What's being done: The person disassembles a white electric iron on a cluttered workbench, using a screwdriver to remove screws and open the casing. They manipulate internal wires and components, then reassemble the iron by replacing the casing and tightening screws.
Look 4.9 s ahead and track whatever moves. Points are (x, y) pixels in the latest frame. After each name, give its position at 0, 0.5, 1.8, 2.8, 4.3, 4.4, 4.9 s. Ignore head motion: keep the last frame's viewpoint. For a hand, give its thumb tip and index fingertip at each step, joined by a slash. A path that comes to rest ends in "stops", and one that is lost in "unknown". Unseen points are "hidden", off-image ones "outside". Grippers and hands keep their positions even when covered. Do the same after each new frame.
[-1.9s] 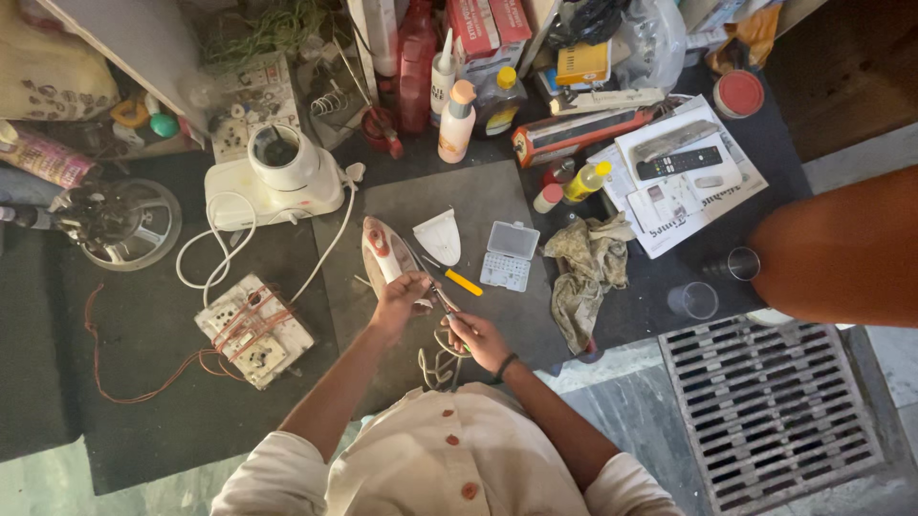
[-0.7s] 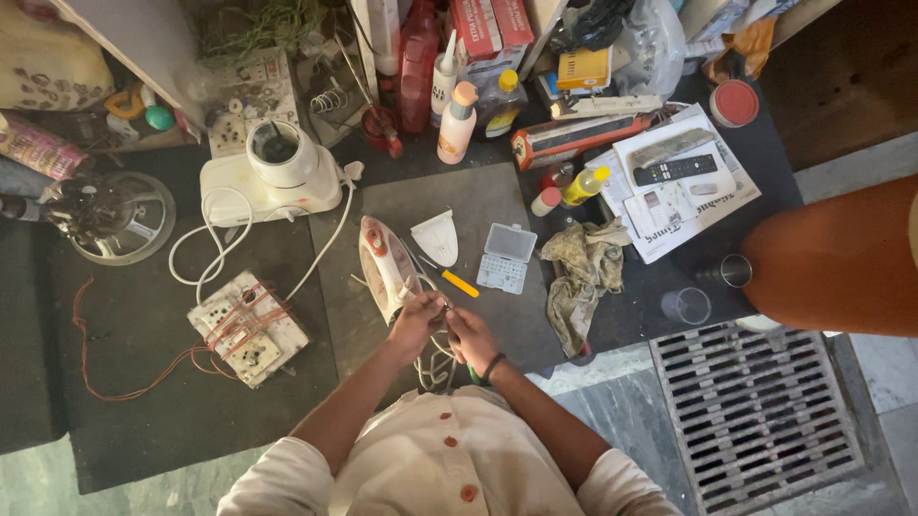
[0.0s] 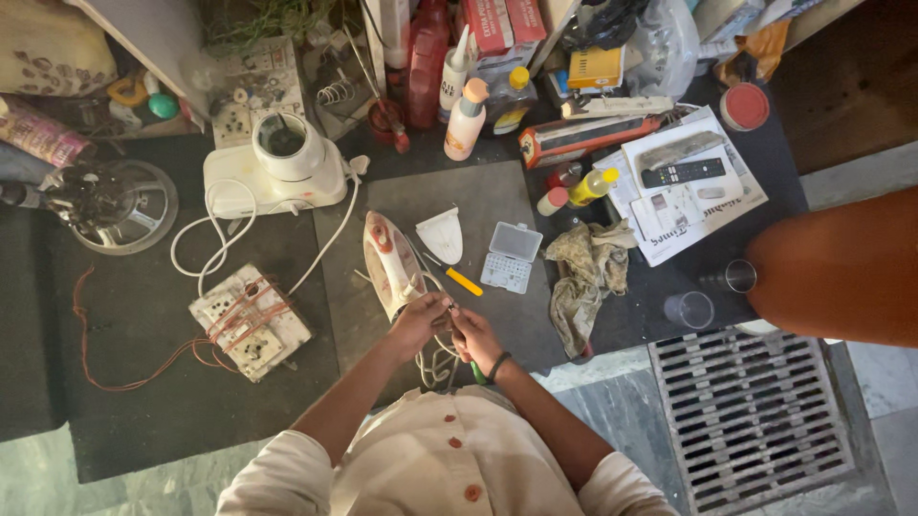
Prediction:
small green-handled screwdriver: (466, 348) (472, 350) (430, 337) (424, 331) (410, 317) stops
left hand: (443, 299)/(449, 304) (438, 298)/(445, 301) (421, 329)/(429, 331) (418, 322)/(429, 322) (394, 330)/(397, 312) stops
right hand: (457, 310)/(453, 328) (458, 329)/(451, 330) (428, 341)/(432, 329) (422, 337)/(423, 325) (400, 330)/(409, 315) (394, 330)/(401, 308) (399, 325)/(402, 310)

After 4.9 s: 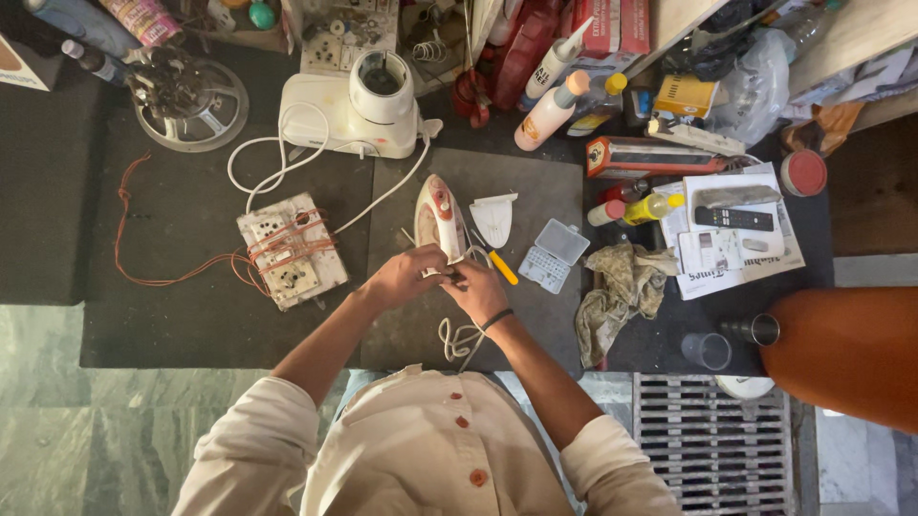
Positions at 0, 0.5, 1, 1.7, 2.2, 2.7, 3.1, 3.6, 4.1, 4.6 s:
left hand: (444, 284)/(442, 272) (439, 249)/(437, 233) (453, 238)/(447, 244) (455, 237)/(456, 237) (455, 235)/(457, 239) (456, 237)/(455, 243) stops
right hand: (442, 282)/(447, 268) (435, 287)/(444, 278) (450, 287)/(468, 290) (449, 289)/(452, 277) (453, 292)/(452, 286) (437, 286)/(448, 276) (455, 274)/(462, 282) (462, 285)/(457, 296) (453, 287)/(467, 286) (456, 294)/(463, 288)

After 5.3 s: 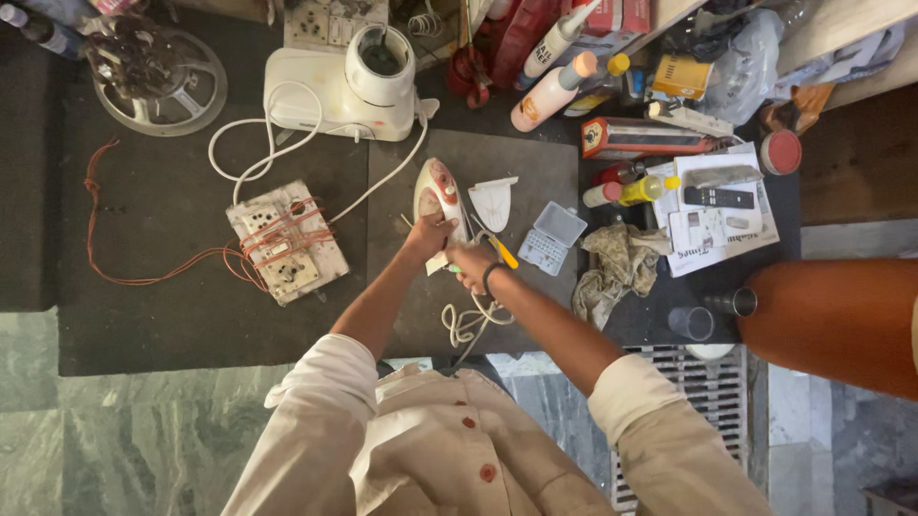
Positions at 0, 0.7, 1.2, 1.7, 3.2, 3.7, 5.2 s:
small green-handled screwdriver: (455, 268) hidden hidden (457, 275) (505, 266) (517, 273) (517, 273)
left hand: (455, 222)/(452, 229) (458, 221)/(452, 233) (456, 223)/(451, 233) (447, 220)/(449, 219) (452, 222)/(452, 220) (475, 211)/(471, 194) (499, 241)/(506, 245)
right hand: (447, 253)/(457, 269) (454, 271)/(462, 269) (454, 286)/(454, 281) (462, 283)/(472, 284) (481, 274)/(493, 272) (527, 280)/(524, 270) (508, 260)/(496, 273)

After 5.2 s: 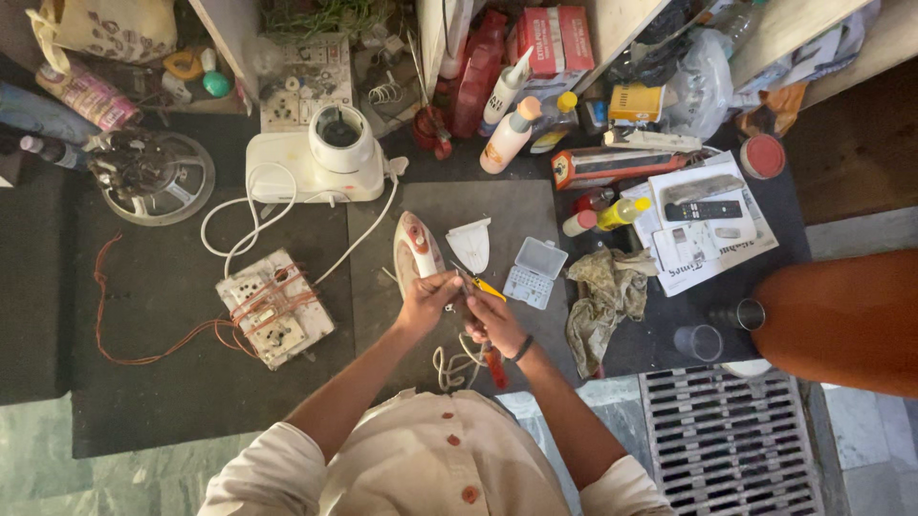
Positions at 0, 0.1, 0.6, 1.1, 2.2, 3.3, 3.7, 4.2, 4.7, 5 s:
long red-handled screwdriver: (489, 354) (485, 353) (497, 376) (490, 351) (473, 326) (486, 347) (485, 345) (483, 345) stops
left hand: (459, 280)/(469, 283) (458, 279)/(469, 286) (453, 270)/(464, 271) (449, 259)/(459, 261) (412, 237)/(423, 239) (443, 328)/(449, 336) (443, 324)/(448, 330) stops
right hand: (473, 297)/(465, 312) (470, 290)/(461, 305) (461, 284)/(457, 301) (467, 288)/(458, 299) (476, 324)/(463, 335) (486, 358)/(486, 345) (481, 357)/(481, 345) (478, 356)/(480, 346) (476, 353)/(476, 345) (470, 341)/(470, 341)

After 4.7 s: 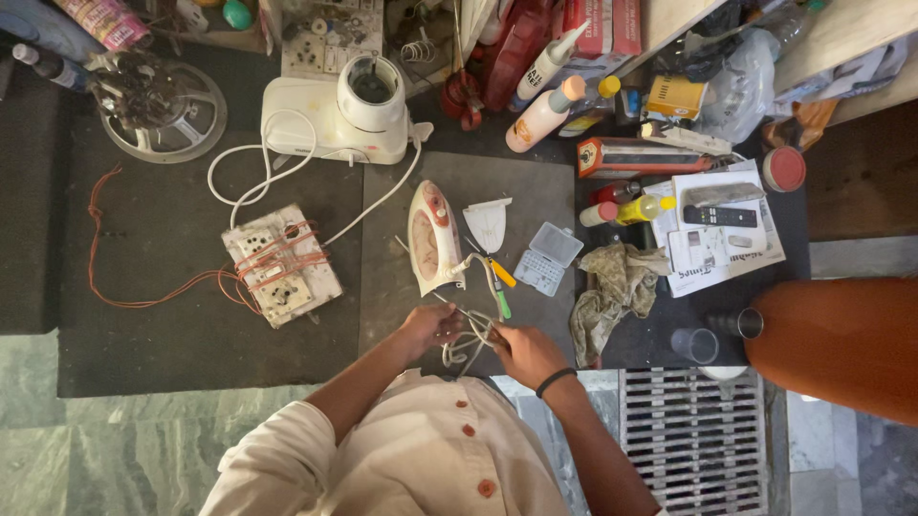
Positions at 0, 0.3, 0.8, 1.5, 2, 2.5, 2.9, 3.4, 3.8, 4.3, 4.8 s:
long red-handled screwdriver: (492, 333) (491, 329) (472, 313) (475, 307) (475, 301) (467, 301) (465, 293) stops
left hand: (451, 305)/(456, 312) (449, 304)/(454, 311) (442, 296)/(451, 303) (437, 237)/(428, 232) (451, 230)/(435, 232) stops
right hand: (495, 346)/(495, 337) (490, 334)/(489, 333) (472, 331)/(471, 325) (472, 307)/(487, 326) (469, 305)/(490, 318) (460, 309)/(473, 304) (465, 295)/(473, 286) (465, 295)/(478, 290) (468, 296)/(472, 296) stops

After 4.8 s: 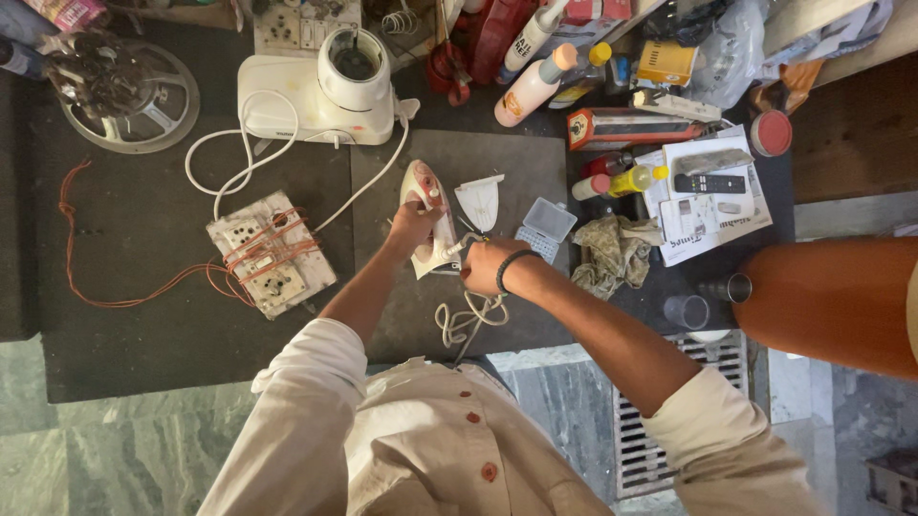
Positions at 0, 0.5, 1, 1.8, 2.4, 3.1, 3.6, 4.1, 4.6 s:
small green-handled screwdriver: (506, 275) (506, 275) (506, 275) (506, 275) (506, 275) (506, 275) (506, 275) (515, 269) (524, 264)
long red-handled screwdriver: (466, 271) (466, 271) (465, 271) (466, 271) (464, 270) (505, 272) (494, 233) (470, 246) (470, 246)
left hand: (442, 208)/(431, 209) (443, 208)/(429, 211) (442, 208)/(431, 210) (441, 208)/(431, 212) (442, 207)/(429, 210) (440, 209)/(430, 214) (439, 208)/(432, 213) (438, 213)/(432, 215) (421, 220)/(415, 217)
right hand: (468, 275)/(471, 277) (468, 274)/(469, 278) (465, 276)/(473, 277) (463, 273)/(475, 272) (465, 270)/(474, 265) (514, 287)/(500, 268) (503, 245)/(501, 228) (477, 266)/(488, 248) (515, 271)/(521, 270)

